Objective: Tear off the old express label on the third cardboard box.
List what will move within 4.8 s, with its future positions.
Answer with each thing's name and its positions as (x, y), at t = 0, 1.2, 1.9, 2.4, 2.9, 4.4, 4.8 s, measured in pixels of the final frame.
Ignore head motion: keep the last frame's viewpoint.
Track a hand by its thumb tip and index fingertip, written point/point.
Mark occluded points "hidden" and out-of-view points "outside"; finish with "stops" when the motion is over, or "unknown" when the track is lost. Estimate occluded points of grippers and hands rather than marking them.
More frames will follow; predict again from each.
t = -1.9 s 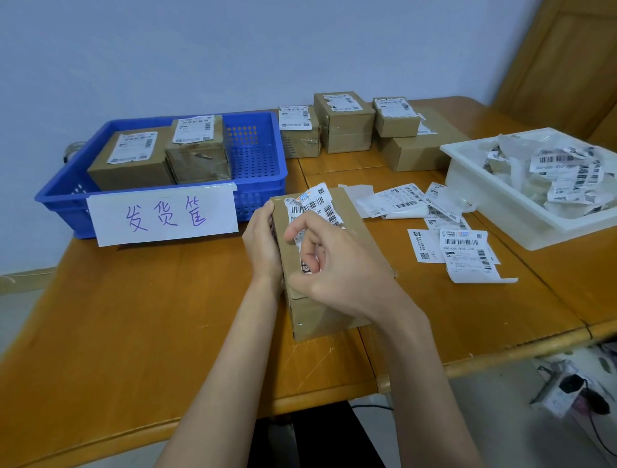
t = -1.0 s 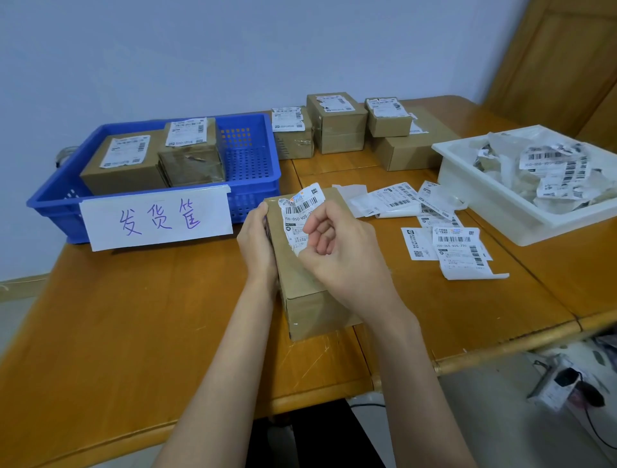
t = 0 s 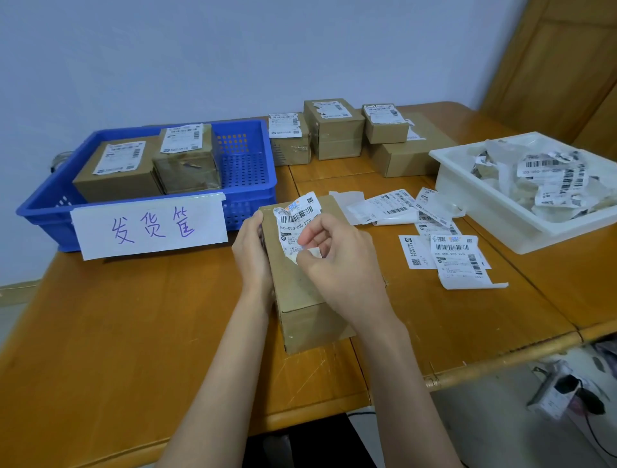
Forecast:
worn white express label: (298, 224) (304, 231) (309, 233) (306, 231) (303, 231) (306, 234) (307, 235)
right hand: (300, 250)/(298, 241) (312, 258)/(312, 257) (333, 268)/(334, 255) (329, 251)/(329, 240) (325, 243)/(329, 239) (339, 236)/(335, 228) (341, 235)/(336, 234)

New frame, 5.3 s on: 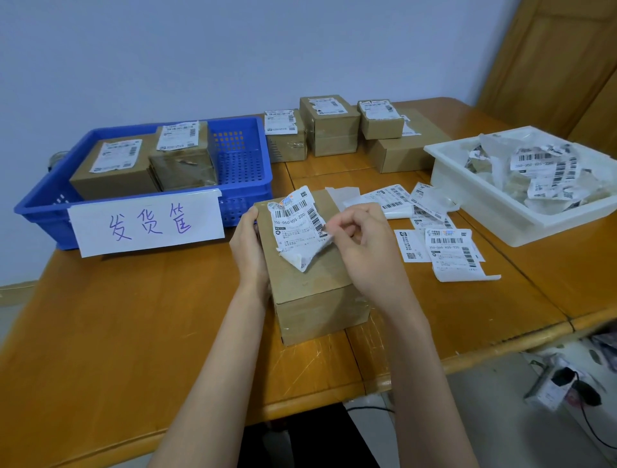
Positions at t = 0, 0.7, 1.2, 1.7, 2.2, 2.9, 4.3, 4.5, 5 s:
worn white express label: (299, 229) (297, 228) (297, 224) (298, 221) (298, 215) (297, 214) (295, 206) (304, 209) (312, 216)
right hand: (331, 223)/(325, 225) (323, 226)/(316, 231) (275, 271)/(290, 250) (313, 226)/(310, 223) (302, 219)/(307, 223) (302, 215)/(306, 224) (302, 206)/(303, 193) (315, 203)/(316, 195) (309, 230)/(321, 220)

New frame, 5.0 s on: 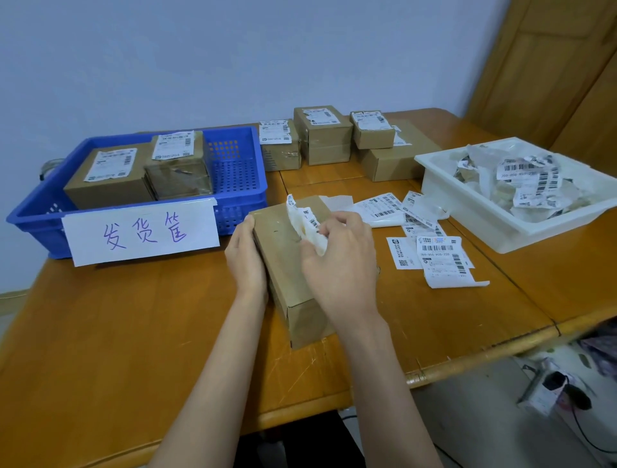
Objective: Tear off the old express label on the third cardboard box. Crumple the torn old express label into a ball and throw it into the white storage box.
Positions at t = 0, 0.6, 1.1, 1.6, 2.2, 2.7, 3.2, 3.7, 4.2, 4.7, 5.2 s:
worn white express label: (307, 225) (313, 219) (310, 214) (523, 181) (513, 183) (511, 183) (531, 170) (532, 186) (536, 188) stops
large brown cardboard box: (311, 271) (311, 271) (298, 270) stops
fresh express label with backing paper: (444, 262) (444, 262) (444, 262) (444, 262) (444, 262) (444, 262) (444, 262) (446, 264) (447, 231) (442, 235) (434, 234)
left hand: (251, 215)/(267, 219) (251, 216)/(267, 225) (248, 209)/(239, 202) (459, 193)/(460, 198) (499, 214)/(504, 222) (506, 213)/(510, 219) (438, 218)/(444, 214) (432, 248)/(416, 227) (421, 229)/(423, 216) (415, 223)/(424, 221) (413, 231)/(416, 223)
right hand: (304, 238)/(315, 228) (318, 221)/(331, 209) (300, 216)/(308, 217) (521, 178)/(516, 190) (537, 187)/(535, 179) (514, 191)/(518, 189) (506, 181)/(513, 175) (509, 201)/(537, 189) (450, 232)/(448, 232) (430, 219)/(435, 230) (435, 234)/(443, 228)

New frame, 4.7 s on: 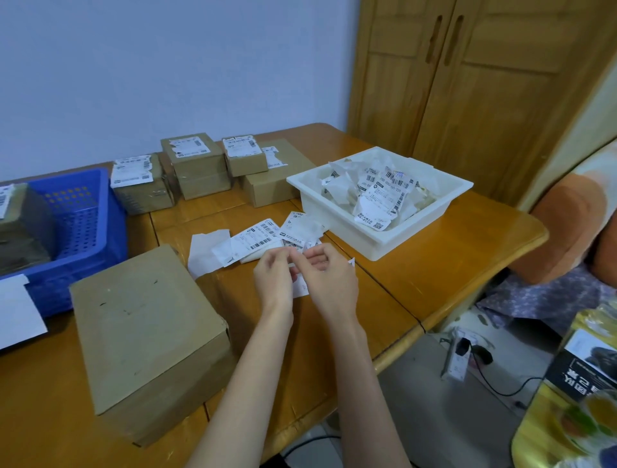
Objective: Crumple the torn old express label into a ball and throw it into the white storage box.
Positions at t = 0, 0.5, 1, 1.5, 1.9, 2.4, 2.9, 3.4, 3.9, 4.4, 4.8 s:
fresh express label with backing paper: (303, 262) (300, 261) (300, 249) (297, 254) (291, 257) (286, 252) (292, 236) (299, 229) (302, 237) stops
left hand: (285, 250)/(293, 247) (286, 258)/(288, 249) (274, 246)/(282, 245) (276, 242)/(258, 238) (265, 247)/(255, 243) (265, 246)/(265, 241) (276, 244)/(276, 223) (287, 226)/(290, 221) (290, 231)/(292, 223) (291, 235)/(293, 233) (292, 235)/(295, 233)
right hand: (293, 246)/(303, 255) (306, 258)/(312, 250) (315, 248)/(309, 236) (326, 242)/(334, 243) (306, 258)/(307, 240) (283, 278)/(277, 244) (291, 250)/(292, 242) (294, 236)/(290, 236) (303, 237)/(296, 238) (301, 236)/(299, 236) (301, 234)/(299, 241)

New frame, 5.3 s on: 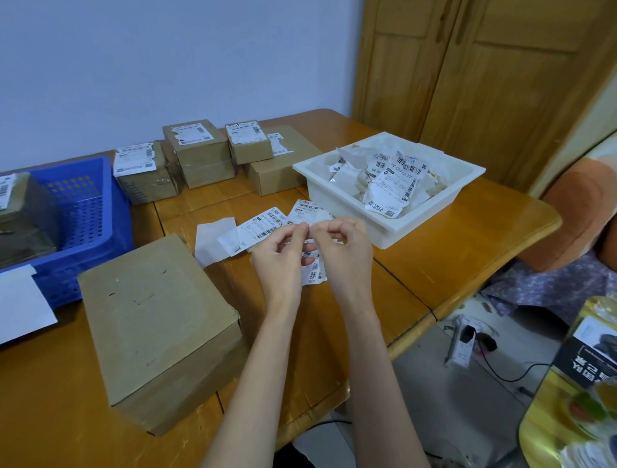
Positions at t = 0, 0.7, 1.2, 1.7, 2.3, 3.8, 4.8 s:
left hand: (300, 225)/(306, 223) (310, 226)/(314, 223) (308, 231)/(313, 224) (308, 225)/(312, 222) (311, 227)/(314, 221) (312, 229)/(319, 226) (318, 234)/(323, 225)
right hand: (313, 226)/(310, 229) (320, 229)/(314, 236) (318, 225)/(315, 228) (323, 225)/(319, 227) (322, 225)/(320, 229) (321, 229)/(319, 231) (326, 232)/(321, 232)

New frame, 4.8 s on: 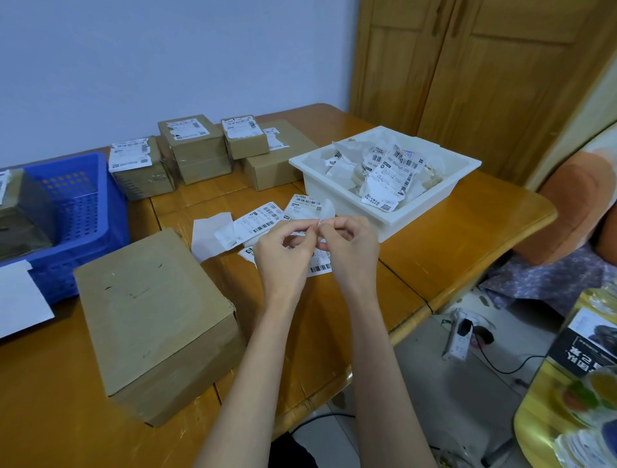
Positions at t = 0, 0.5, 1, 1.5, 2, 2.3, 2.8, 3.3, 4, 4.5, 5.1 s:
fresh express label with backing paper: (319, 220) (322, 224) (314, 233) (310, 241) (315, 241) (314, 237) (314, 238) (315, 242) (318, 236) (324, 225) (316, 229)
left hand: (314, 227)/(318, 219) (312, 223)/(318, 220) (302, 223)/(309, 229) (300, 225)/(304, 233) (308, 224)/(312, 224) (305, 225)/(310, 229) (298, 229)/(307, 231) (315, 219)/(321, 224) (311, 220)/(322, 224) (314, 227)/(316, 229) (294, 224)/(300, 230)
right hand: (321, 225)/(317, 226) (319, 225)/(319, 228) (319, 235)/(314, 238) (312, 226)/(311, 232) (321, 221)/(314, 239) (322, 226)/(318, 242) (333, 229)/(322, 240) (316, 230)/(316, 232) (317, 231)/(315, 226) (322, 230)/(320, 230) (321, 229)/(313, 234)

